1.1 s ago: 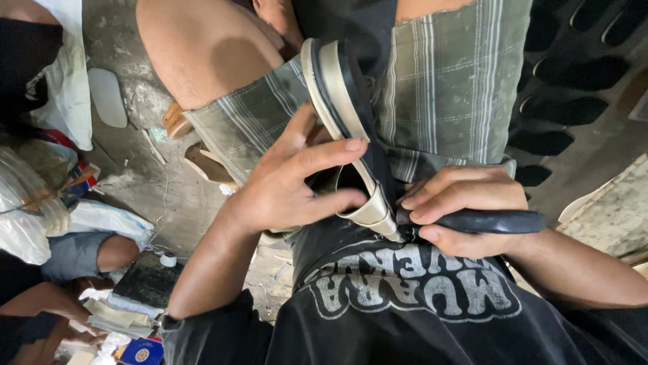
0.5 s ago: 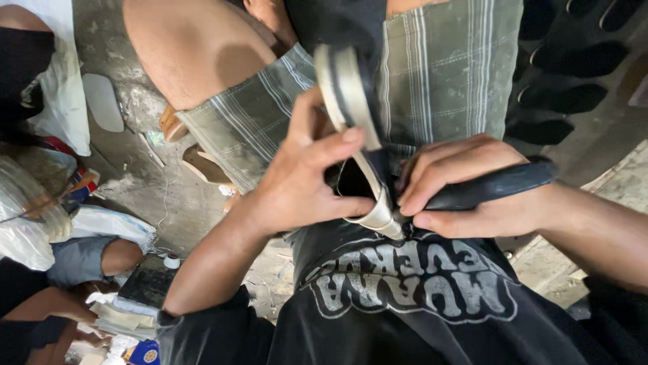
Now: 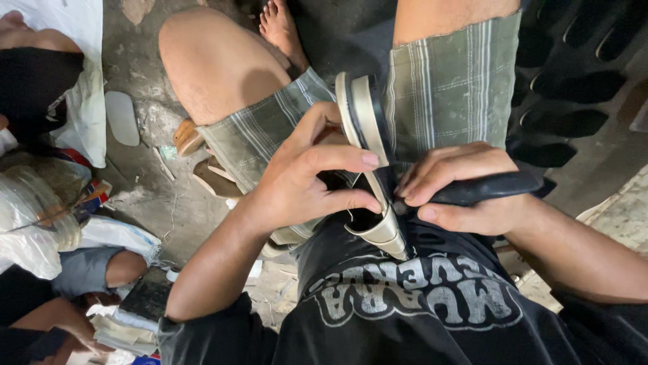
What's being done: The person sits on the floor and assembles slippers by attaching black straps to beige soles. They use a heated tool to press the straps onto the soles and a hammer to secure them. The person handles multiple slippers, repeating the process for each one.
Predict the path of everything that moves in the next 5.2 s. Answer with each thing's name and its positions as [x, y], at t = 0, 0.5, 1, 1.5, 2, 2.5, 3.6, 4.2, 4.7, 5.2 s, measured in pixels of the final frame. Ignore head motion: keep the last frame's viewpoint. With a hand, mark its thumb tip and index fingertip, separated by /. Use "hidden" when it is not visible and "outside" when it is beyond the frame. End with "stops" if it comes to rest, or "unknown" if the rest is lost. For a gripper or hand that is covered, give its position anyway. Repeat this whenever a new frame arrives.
beige and black heeled slipper: [375, 174] [374, 177] [373, 192] [383, 209] [381, 175] [375, 190] [411, 192] [390, 133] [400, 129] [427, 103]
black-handled hammer: [468, 191] [471, 177] [457, 183] [494, 146] [479, 180] [473, 225] hidden [439, 189] stops
left hand: [378, 213]/[373, 157] [370, 197]/[352, 99] [357, 175]/[342, 116] [377, 178]/[374, 150] [381, 204]/[376, 145] [390, 240]/[386, 208] [433, 244]/[413, 181] [400, 154]/[388, 131] [409, 149]/[406, 135] [351, 96]/[335, 44]
right hand: [420, 214]/[415, 201] [415, 204]/[410, 190] [397, 197]/[401, 180] [421, 199]/[419, 172] [419, 212]/[420, 196] [427, 246]/[426, 236] [453, 197]/[452, 152] [469, 131]/[469, 115] [442, 148]/[449, 127] [481, 106]/[483, 91]

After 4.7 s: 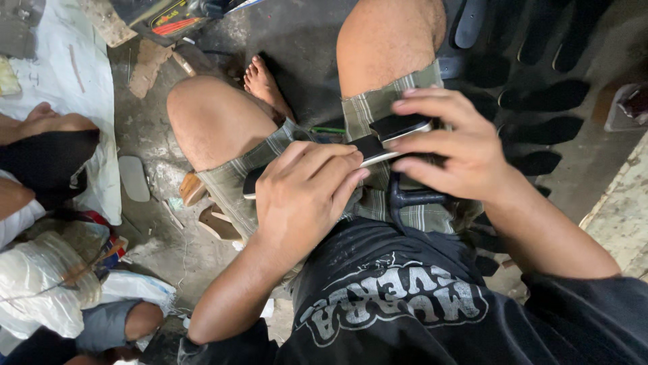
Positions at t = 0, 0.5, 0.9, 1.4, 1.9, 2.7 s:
beige and black heeled slipper: [354, 154] [378, 127] [400, 95] outside outside outside
left hand: [363, 172]/[356, 160] [302, 135]/[282, 94] [285, 72]/[276, 49] [319, 73]/[302, 59] [318, 65]/[302, 59] [312, 60]/[299, 52]
right hand: [400, 164]/[400, 145] [427, 122]/[426, 109] [442, 131]/[458, 91] outside unknown

